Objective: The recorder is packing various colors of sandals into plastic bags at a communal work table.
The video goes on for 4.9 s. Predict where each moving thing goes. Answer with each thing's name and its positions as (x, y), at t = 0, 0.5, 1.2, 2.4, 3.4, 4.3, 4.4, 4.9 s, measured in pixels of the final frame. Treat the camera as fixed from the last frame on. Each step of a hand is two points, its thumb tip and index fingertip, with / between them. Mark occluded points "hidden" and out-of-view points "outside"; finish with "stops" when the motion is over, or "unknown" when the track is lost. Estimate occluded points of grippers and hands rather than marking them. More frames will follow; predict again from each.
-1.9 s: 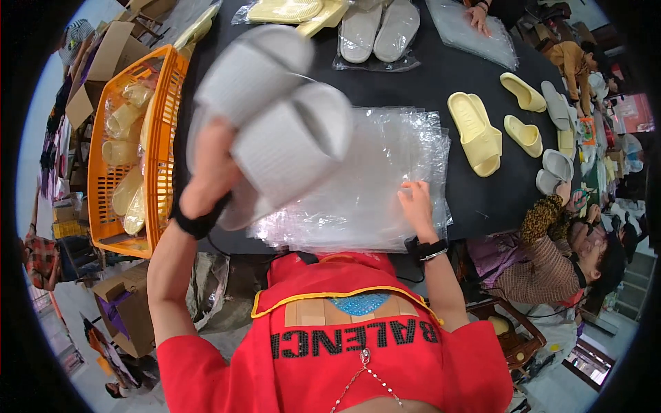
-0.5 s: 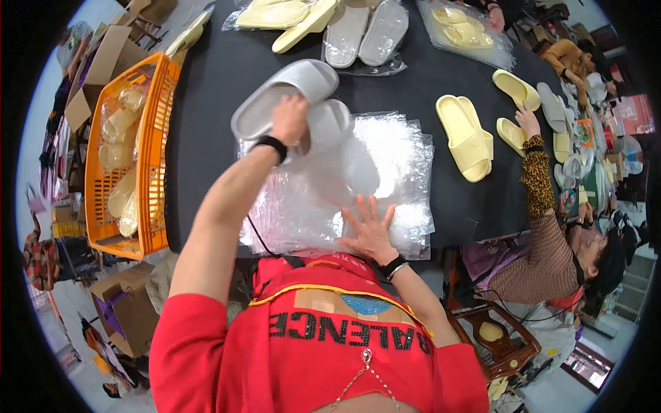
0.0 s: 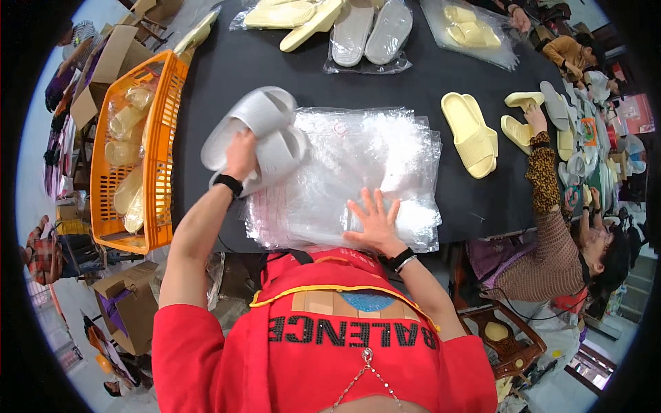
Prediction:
pair of grey sandals: (255, 139) (364, 179) (500, 114) stops
stack of clear plastic bags: (343, 180) (343, 180) (355, 176) (334, 180) (348, 182) (313, 174) (314, 174) (307, 177)
left hand: (250, 149)/(254, 138) (354, 191)/(366, 184) (315, 197)/(327, 181) (297, 148)/(300, 109) (313, 150)/(310, 138) (307, 232)/(319, 193) (306, 231)/(320, 190) (317, 224)/(329, 187)
right hand: (347, 236)/(353, 203) (398, 202)/(404, 185) (465, 172)/(470, 165) (401, 195)/(420, 187) (382, 192)/(396, 182) (358, 216)/(362, 184) (351, 243)/(345, 209) (366, 211)/(363, 188)

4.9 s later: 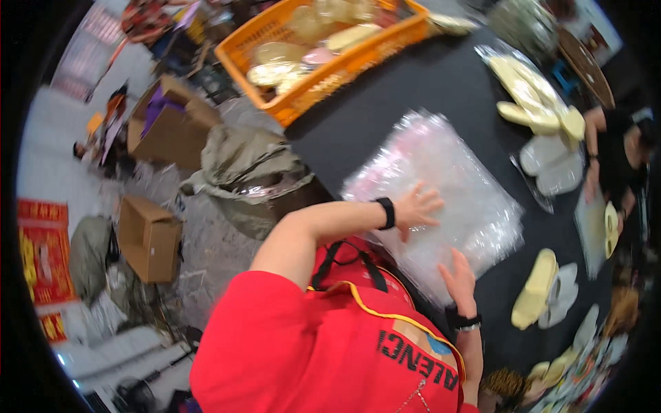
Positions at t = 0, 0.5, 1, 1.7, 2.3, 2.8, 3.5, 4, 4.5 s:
stack of clear plastic bags: (436, 204) (434, 199) (441, 206) (426, 207) (432, 210) (429, 204) (428, 208) (424, 210) (418, 216)
left hand: (401, 239)/(438, 225) (337, 180)/(343, 166) (320, 190)/(329, 184) (426, 194)/(444, 169) (429, 215)/(453, 191) (397, 211)/(427, 200) (470, 186)/(496, 169) (471, 188)/(479, 167) (469, 206)/(477, 187)
right hand: (441, 267)/(454, 250) (446, 255)/(458, 238) (405, 207)/(439, 183) (474, 190)/(474, 185) (458, 284)/(480, 265) (457, 282)/(472, 276) (497, 234)/(497, 237) (486, 249)/(501, 254) (449, 269)/(469, 281)

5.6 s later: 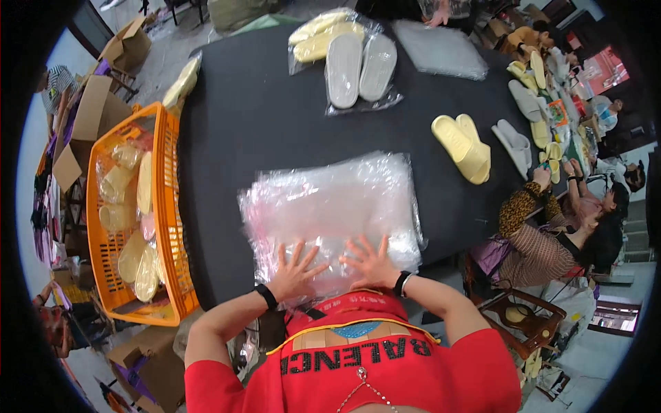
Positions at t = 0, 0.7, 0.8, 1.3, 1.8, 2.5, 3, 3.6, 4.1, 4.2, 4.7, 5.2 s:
bagged pair of grey sandals: (360, 70) (360, 70) (360, 70) (362, 70) (347, 67) (390, 112) (331, 234) (340, 229) (337, 232) (335, 234) (321, 230) (321, 230)
green woven sack: (196, 347) (196, 347) (196, 347) (196, 347) (196, 347) (196, 347) (196, 347) (196, 347) (196, 347) (196, 347) (196, 347) (224, 346)
right hand: (353, 287)/(343, 259) (470, 73)/(459, 65) (416, 85)/(416, 76) (384, 120)/(378, 101) (363, 87)/(364, 85) (470, 34)/(444, 39) (329, 181)/(322, 158) (414, 224)/(426, 212) (409, 220)/(415, 205) (408, 225)/(417, 206) (363, 283)/(355, 274) (348, 323)/(339, 313)

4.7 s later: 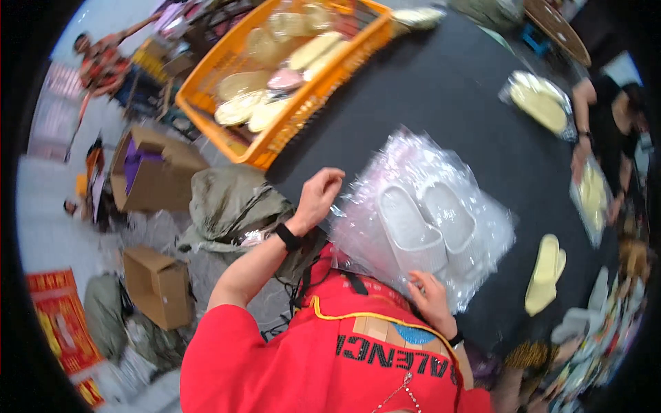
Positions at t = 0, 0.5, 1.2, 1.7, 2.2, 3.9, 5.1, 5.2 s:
green woven sack: (236, 212) (239, 216) (203, 214) (213, 215) (201, 229) outside (175, 23) (257, 33)
bagged pair of pink sandals: hidden (272, 237) (272, 237) (281, 236) hidden hidden (352, 187) (356, 177)
left hand: (338, 184)/(340, 177) (235, 234)/(232, 226) (233, 242)/(225, 254) (244, 260)/(240, 256) (210, 276)/(212, 271) unknown
right hand: (411, 285)/(413, 273) (368, 302)/(369, 288) (256, 227)/(243, 207) (257, 168)/(259, 167) (246, 177)/(242, 182) (377, 99)/(359, 90) (379, 188)/(351, 167) (405, 186)/(375, 153)

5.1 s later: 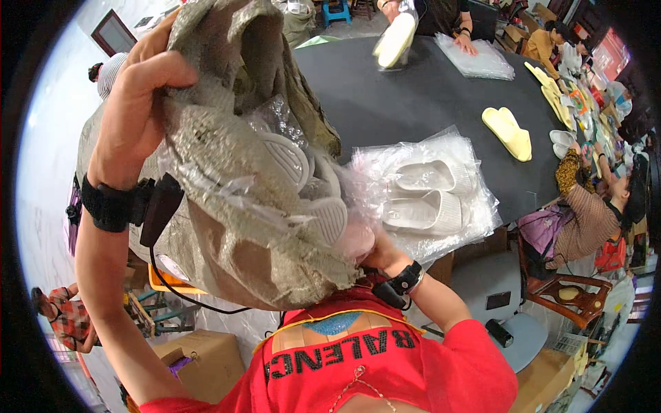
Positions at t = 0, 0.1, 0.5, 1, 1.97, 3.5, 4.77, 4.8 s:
green woven sack: (232, 170) (232, 170) (233, 164) (240, 162) (174, 168) (189, 181) (177, 200) (172, 201)
bagged pair of pink sandals: (354, 229) (351, 219) (355, 247) (336, 180) hidden (222, 262) stops
left hand: (185, 71)/(226, 10) (168, 73)/(198, 15) (171, 74)/(201, 17) (187, 68)/(217, 16) (99, 96)/(107, 78) (79, 201)/(69, 175) (100, 232)/(87, 209) (102, 232)/(88, 209)
right hand: (370, 210)/(339, 219) (384, 190)/(345, 194) (367, 224)/(382, 209) (357, 144)/(362, 133) (299, 232)/(279, 208) (200, 291)/(183, 257) (260, 170)/(275, 120) (245, 159)/(265, 111)

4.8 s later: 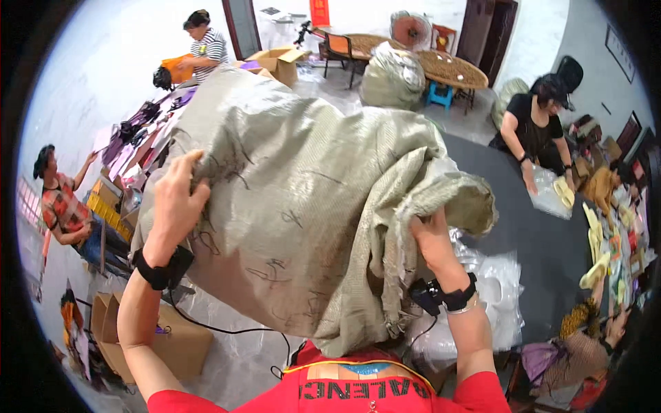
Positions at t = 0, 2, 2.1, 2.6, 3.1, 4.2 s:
green woven sack: (310, 209) (288, 204) (299, 207) (283, 200) (296, 192) (295, 206)
left hand: (198, 182)/(198, 151) (172, 138)/(166, 126) (183, 112)/(170, 108) (110, 169)/(105, 165) (122, 219)/(118, 210) (143, 250)/(144, 241)
right hand: (395, 212)/(416, 180) (338, 154)/(352, 136) (365, 145)/(378, 129) (372, 137)/(378, 144) (358, 119)/(356, 104) (530, 186)/(521, 180)

